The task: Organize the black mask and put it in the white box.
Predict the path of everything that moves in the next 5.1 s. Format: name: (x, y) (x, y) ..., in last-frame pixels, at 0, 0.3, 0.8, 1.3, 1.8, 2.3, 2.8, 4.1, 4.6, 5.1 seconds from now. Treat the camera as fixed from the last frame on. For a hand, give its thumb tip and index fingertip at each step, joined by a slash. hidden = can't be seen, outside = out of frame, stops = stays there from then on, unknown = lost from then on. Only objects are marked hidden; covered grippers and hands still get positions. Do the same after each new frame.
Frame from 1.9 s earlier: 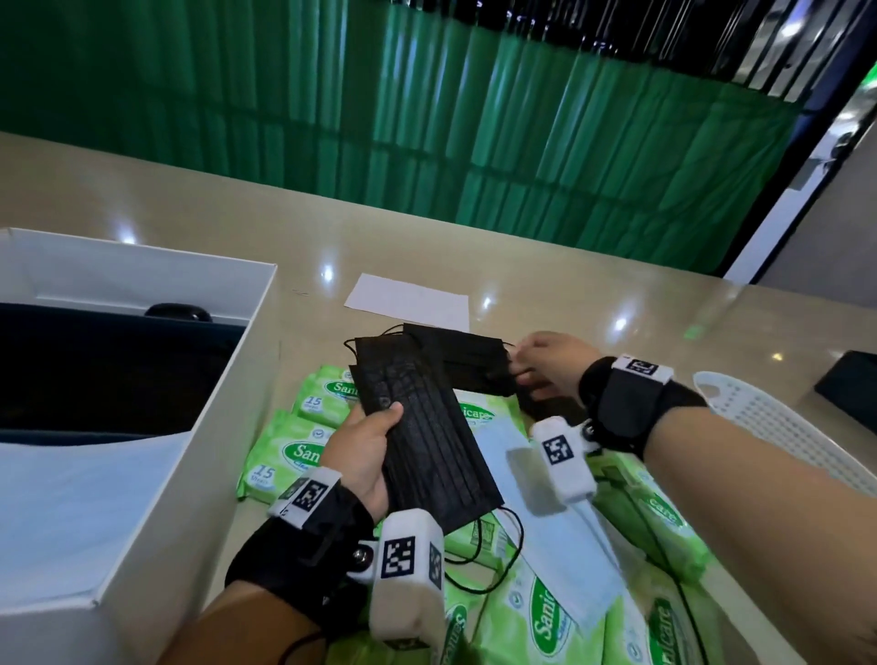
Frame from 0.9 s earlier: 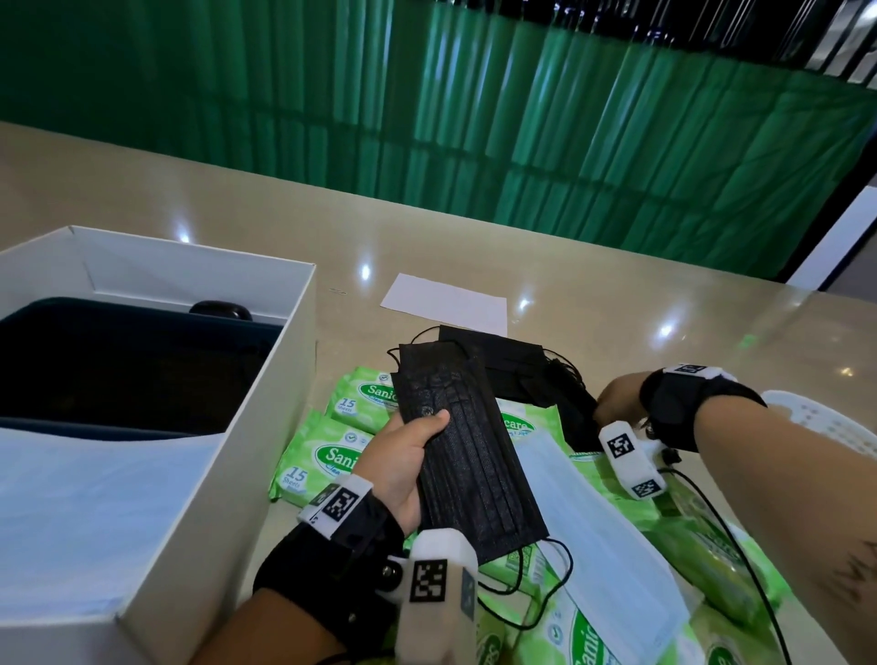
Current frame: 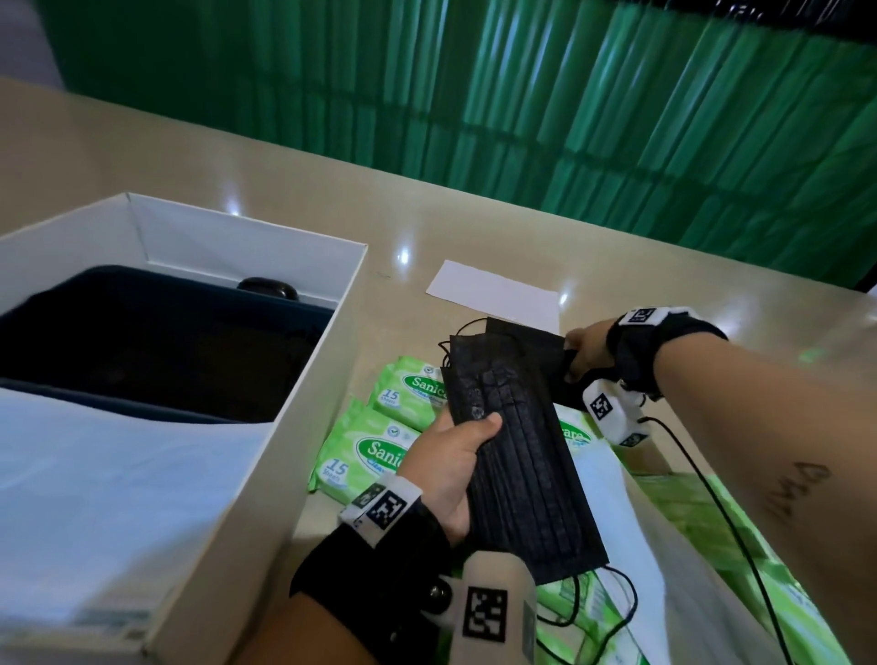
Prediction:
stack of black masks: (523, 452) (522, 456) (515, 456) (514, 471) (562, 446) (571, 449) (493, 441) (550, 488) (533, 489) (529, 478)
small bunch of black masks: (537, 354) (548, 367) (644, 322) (669, 438) (604, 455) (624, 470) (752, 472) hidden hidden hidden
left hand: (502, 419)/(510, 395) (503, 419)/(510, 400) (490, 415)/(501, 401) (498, 381)/(536, 407) (567, 434)/(554, 415) (539, 420)/(543, 418) (459, 404)/(475, 415) (532, 425)/(603, 495) (535, 427)/(602, 492) (532, 417)/(540, 413)
right hand: (570, 378)/(573, 362) (569, 389)/(578, 344) (639, 341)/(637, 314) (673, 429)/(628, 369) (598, 445)/(574, 418) (633, 433)/(607, 413) (708, 410)/(696, 389) (604, 416)/(607, 448) (562, 428)/(564, 432) (555, 462)/(558, 467)

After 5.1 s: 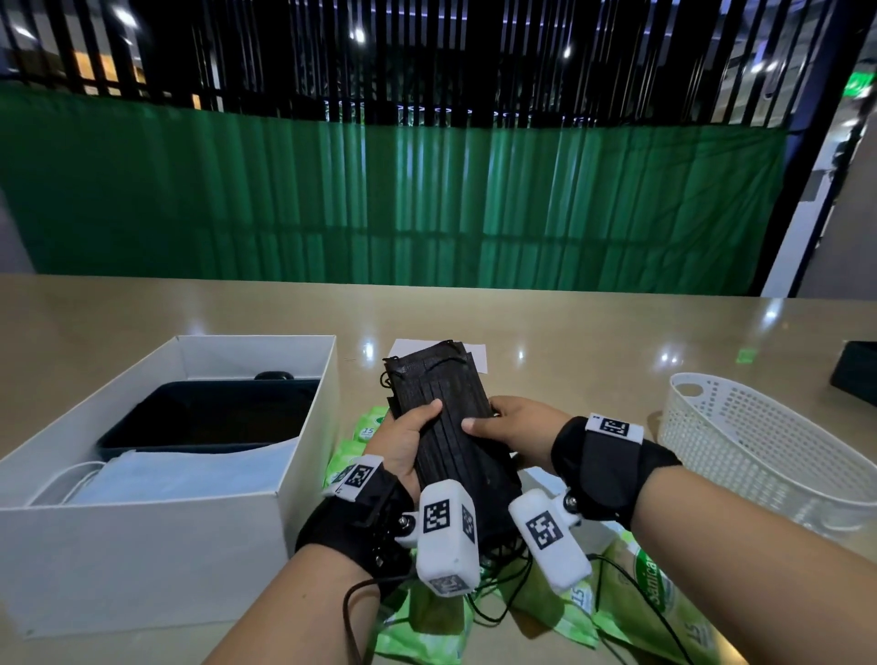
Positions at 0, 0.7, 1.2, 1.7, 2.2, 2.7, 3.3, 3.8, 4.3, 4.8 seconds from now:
stack of black masks: (452, 439) (527, 441) (534, 434) (516, 447) (502, 405) (510, 410) (474, 400) (503, 414) (557, 382) (557, 404)
left hand: (445, 403)/(456, 406) (438, 393)/(443, 397) (445, 419)/(438, 416) (482, 442)/(475, 425) (464, 406)/(471, 407) (479, 432)/(480, 437) (422, 393)/(427, 403) (453, 383)/(446, 405) (425, 370)/(428, 385) (482, 419)/(475, 424)
right hand: (460, 422)/(465, 426) (541, 429)/(533, 429) (548, 423)/(537, 423) (521, 434)/(520, 426) (540, 390)/(533, 390) (533, 400)/(537, 391) (587, 371)/(598, 374) (540, 412)/(549, 424) (598, 378)/(587, 386) (587, 383)/(576, 391)

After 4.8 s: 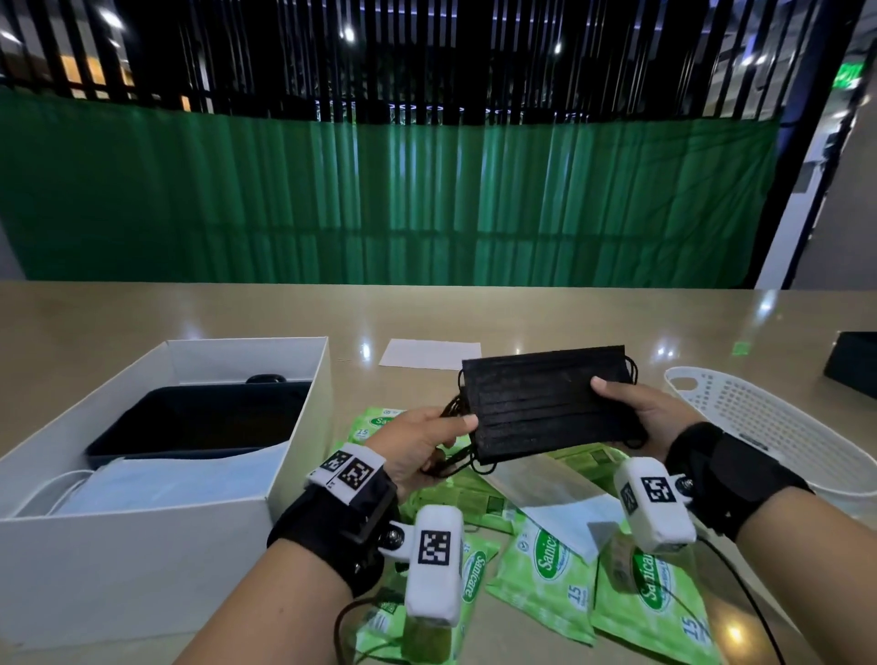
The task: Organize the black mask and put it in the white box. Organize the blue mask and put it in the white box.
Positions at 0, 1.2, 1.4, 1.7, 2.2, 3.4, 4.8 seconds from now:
stack of black masks: (551, 402) (562, 397) (571, 399) (566, 406) (571, 407) (232, 321) (215, 410)
left hand: (475, 419)/(469, 425) (472, 420)/(469, 418) (448, 381)/(447, 381) (434, 377)/(443, 374) (475, 397)/(453, 403) (123, 266)/(152, 261) (276, 273)/(286, 280)
right hand: (581, 381)/(569, 388) (597, 387)/(591, 381) (604, 377)/(601, 389) (604, 407)/(584, 406) (612, 403)/(591, 390) (406, 327)/(402, 319) (473, 370)/(469, 373)

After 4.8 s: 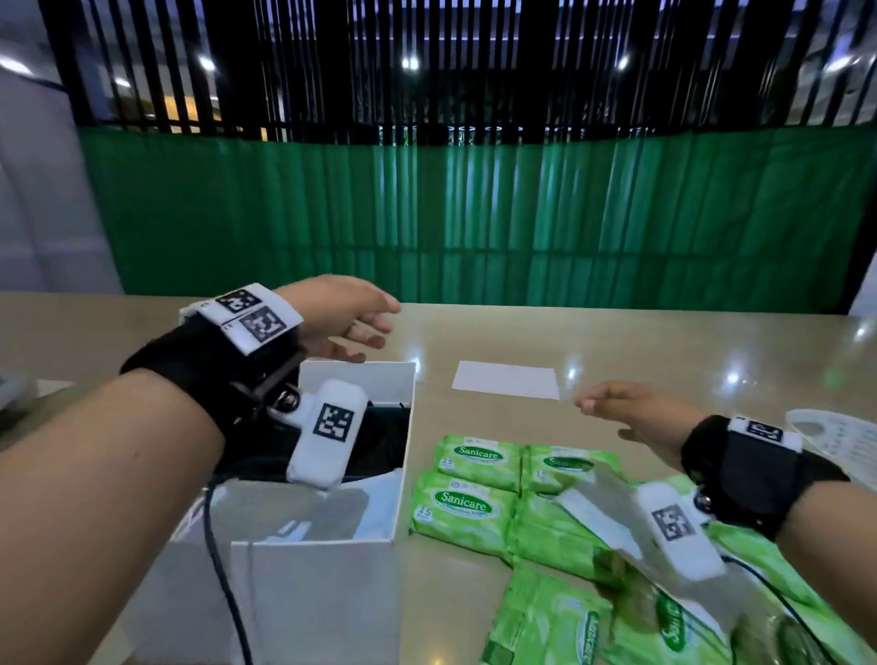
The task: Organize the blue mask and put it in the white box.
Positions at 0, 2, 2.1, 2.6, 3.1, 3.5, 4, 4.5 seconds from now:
blue face mask: (633, 537) (673, 486) (677, 486) (610, 399) (351, 307) (280, 401) (358, 423) (273, 481)
left hand: (392, 305)/(400, 312) (614, 596)/(630, 521) (608, 594)/(616, 518) (592, 384)/(608, 369) (315, 299)/(339, 244) (238, 390)/(237, 289) (342, 409)/(349, 394) (198, 446)/(217, 439)
right hand: (578, 407)/(572, 409) (689, 474)/(700, 465) (686, 473)/(701, 463) (624, 397)/(620, 380) (490, 433)/(486, 427) (375, 458)/(363, 443) (392, 370)/(404, 374) (350, 464)/(369, 474)

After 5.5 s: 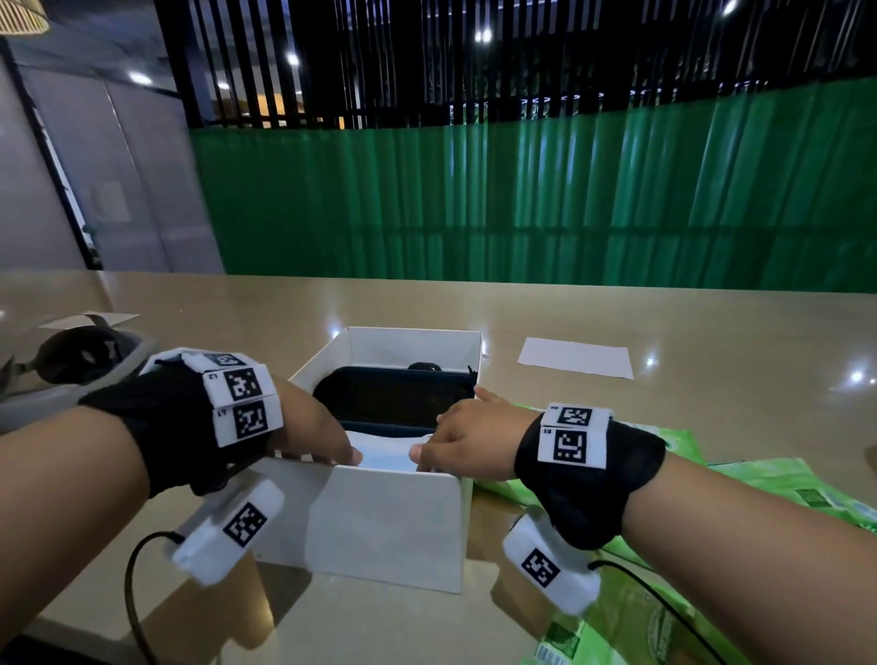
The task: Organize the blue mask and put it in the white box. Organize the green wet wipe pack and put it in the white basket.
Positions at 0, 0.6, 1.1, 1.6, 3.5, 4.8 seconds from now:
blue face mask: (384, 451) (363, 453) (363, 453) (363, 453) hidden hidden
white plastic basket: outside outside outside outside outside (637, 342)
green wet wipe pack: (550, 426) (550, 426) (550, 426) (550, 426) (568, 409) (581, 312)
left hand: (356, 465)/(336, 471) (579, 348)/(595, 354) (681, 491)/(653, 469) (664, 577)/(671, 493) (557, 404)/(538, 397) (564, 302)/(548, 288)
right hand: (407, 443)/(417, 470) (662, 373)/(649, 378) outside outside outside (650, 378)/(639, 378)

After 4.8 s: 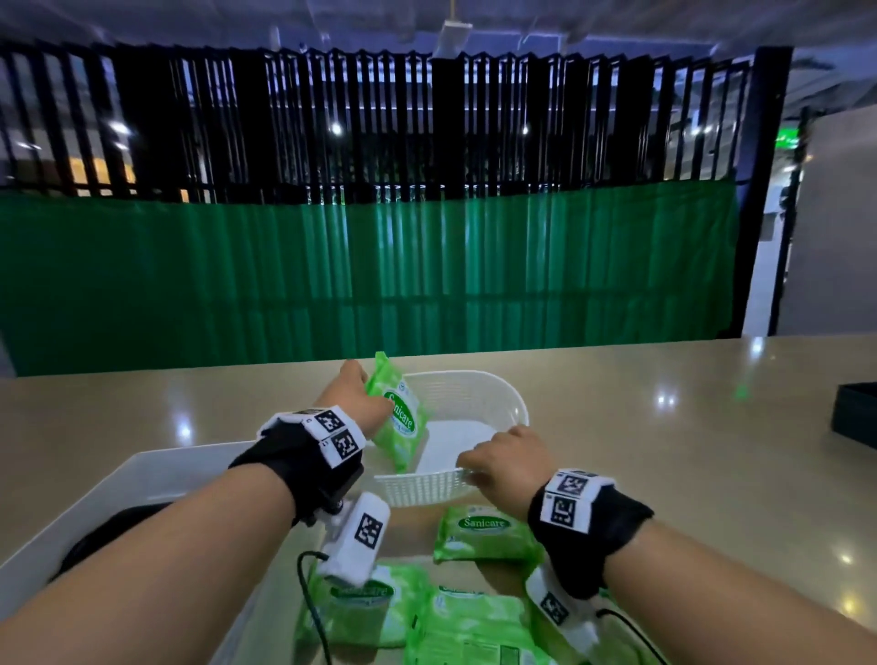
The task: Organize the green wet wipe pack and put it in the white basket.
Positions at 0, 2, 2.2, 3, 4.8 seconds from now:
white plastic basket: (449, 436) (412, 457) stops
green wet wipe pack: (396, 411) hidden hidden (375, 459) (378, 464)
green wet wipe pack: (484, 531) (484, 531) (481, 550) (446, 401) (391, 467)
green wet wipe pack: (364, 602) (364, 602) (364, 602) (364, 602) (354, 622)
right hand: (468, 468)/(461, 467) (478, 528)/(479, 511) (497, 579)/(455, 518) (430, 430)/(441, 361) outside

